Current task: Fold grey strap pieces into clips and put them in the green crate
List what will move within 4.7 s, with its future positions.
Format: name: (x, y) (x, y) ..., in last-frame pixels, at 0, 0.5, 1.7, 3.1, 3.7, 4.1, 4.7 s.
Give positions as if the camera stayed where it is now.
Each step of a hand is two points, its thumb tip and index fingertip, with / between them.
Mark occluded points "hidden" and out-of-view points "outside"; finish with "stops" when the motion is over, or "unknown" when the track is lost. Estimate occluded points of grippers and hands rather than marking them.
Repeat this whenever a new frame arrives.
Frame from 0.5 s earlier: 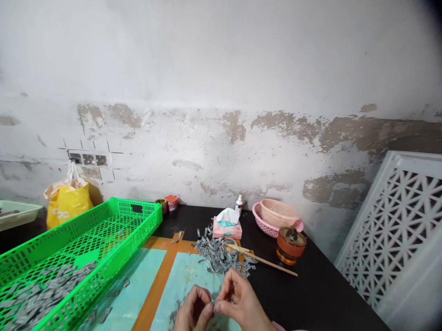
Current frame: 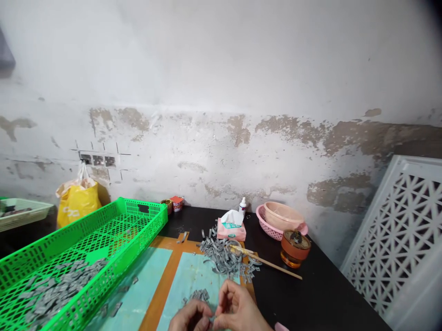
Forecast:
grey strap piece with clip: hidden (215, 271) (217, 273) (220, 276) (220, 285) stops
right hand: (213, 330)/(221, 308) (218, 274)/(214, 277) (219, 274)/(220, 275) (217, 279)/(224, 274) (224, 288)/(222, 288) (223, 292)/(223, 290) (222, 288)/(222, 288)

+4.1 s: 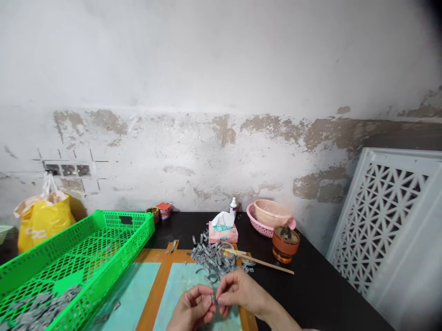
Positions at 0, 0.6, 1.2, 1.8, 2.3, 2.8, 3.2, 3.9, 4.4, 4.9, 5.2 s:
grey strap piece with clip: (214, 299) (214, 299) (214, 297) (211, 299) (213, 286) (210, 285) (213, 291) (215, 301) stops
left hand: (214, 297)/(211, 295) (215, 296)/(214, 296) (215, 295)/(214, 297) (216, 294)/(215, 300) (211, 296)/(210, 278) (208, 287)/(210, 288) (217, 297)/(217, 297) (218, 297)/(221, 306) (220, 302)/(218, 309) (215, 296)/(213, 298) (216, 295)/(216, 300)
right hand: (217, 304)/(217, 301) (215, 300)/(216, 298) (215, 298)/(217, 296) (212, 303)/(213, 302) (216, 287)/(218, 285) (212, 292)/(215, 289) (213, 293)/(208, 285) (213, 305)/(216, 297) (216, 306)/(217, 301) stops

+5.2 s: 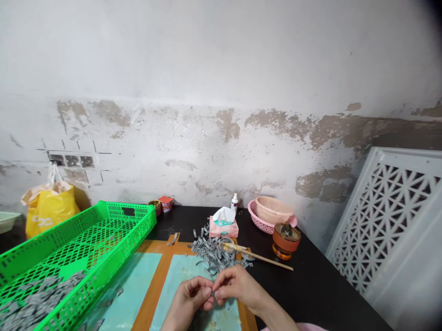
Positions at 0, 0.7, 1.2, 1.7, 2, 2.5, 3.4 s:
grey strap piece with clip: (213, 292) (215, 287) (216, 287) (214, 285) stops
left hand: (215, 287)/(215, 291) (217, 286)/(217, 286) (219, 285)/(220, 288) (220, 288)/(219, 280) (215, 286)/(216, 281) stops
right hand: (213, 297)/(213, 292) (213, 291)/(217, 276) (215, 291)/(220, 276) (217, 284)/(221, 274) (215, 285)/(221, 274) (215, 287)/(220, 275) (214, 284)/(218, 280)

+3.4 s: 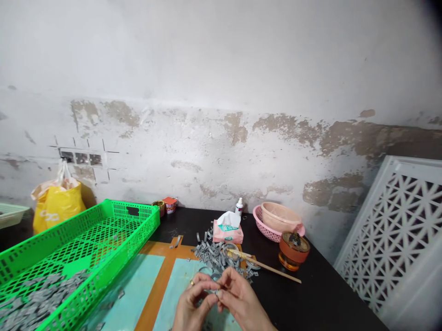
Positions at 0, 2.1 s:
left hand: (219, 294)/(220, 290) (209, 286)/(211, 307)

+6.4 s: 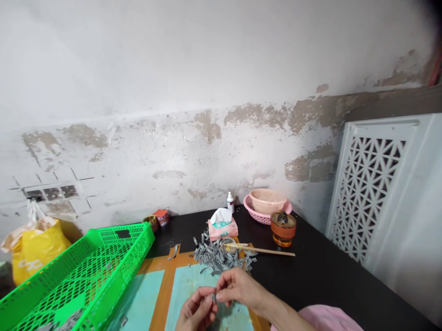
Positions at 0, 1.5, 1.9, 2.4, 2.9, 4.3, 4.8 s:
grey strap piece with clip: (214, 297) (218, 299) (216, 302) (218, 305) (217, 305) (207, 295) (206, 291)
right hand: (214, 301)/(216, 296) (221, 297)/(215, 295) (221, 305)/(216, 301) (221, 310)/(220, 303) (218, 307)/(220, 301) (214, 298)/(214, 301) (211, 299)/(214, 297)

